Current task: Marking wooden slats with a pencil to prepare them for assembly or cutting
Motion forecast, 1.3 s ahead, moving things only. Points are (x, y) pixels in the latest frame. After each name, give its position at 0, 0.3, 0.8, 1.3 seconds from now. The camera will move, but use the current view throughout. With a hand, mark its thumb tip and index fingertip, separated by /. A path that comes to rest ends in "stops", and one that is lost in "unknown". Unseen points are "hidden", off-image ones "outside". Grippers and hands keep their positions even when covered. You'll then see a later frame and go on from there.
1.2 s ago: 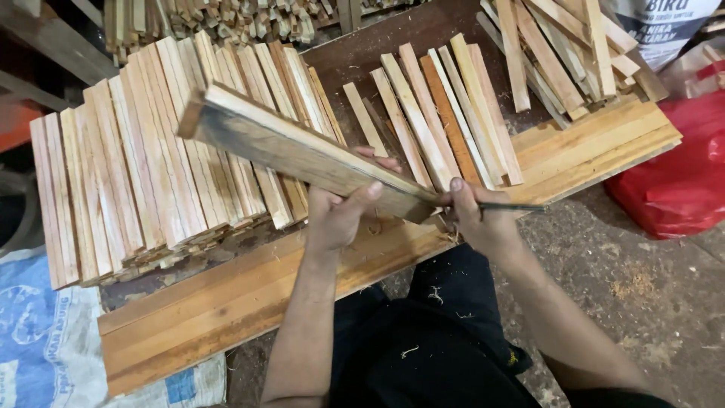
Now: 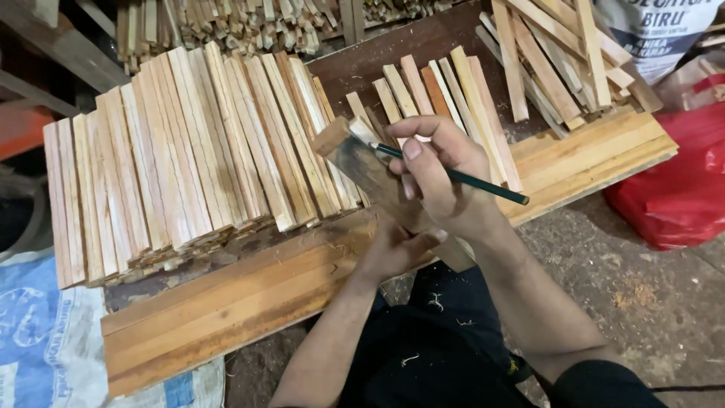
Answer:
wooden template board with slat: (391, 190) (395, 193) (363, 174) (265, 149)
dark green pencil: (453, 175) (449, 173) (452, 180) (494, 169)
left hand: (435, 245)/(435, 220) (434, 240)/(439, 221) (415, 213)/(419, 206) (352, 185)/(332, 141)
right hand: (411, 137)/(394, 126) (401, 146)/(394, 149) (395, 166)/(392, 175) (464, 141)/(441, 171)

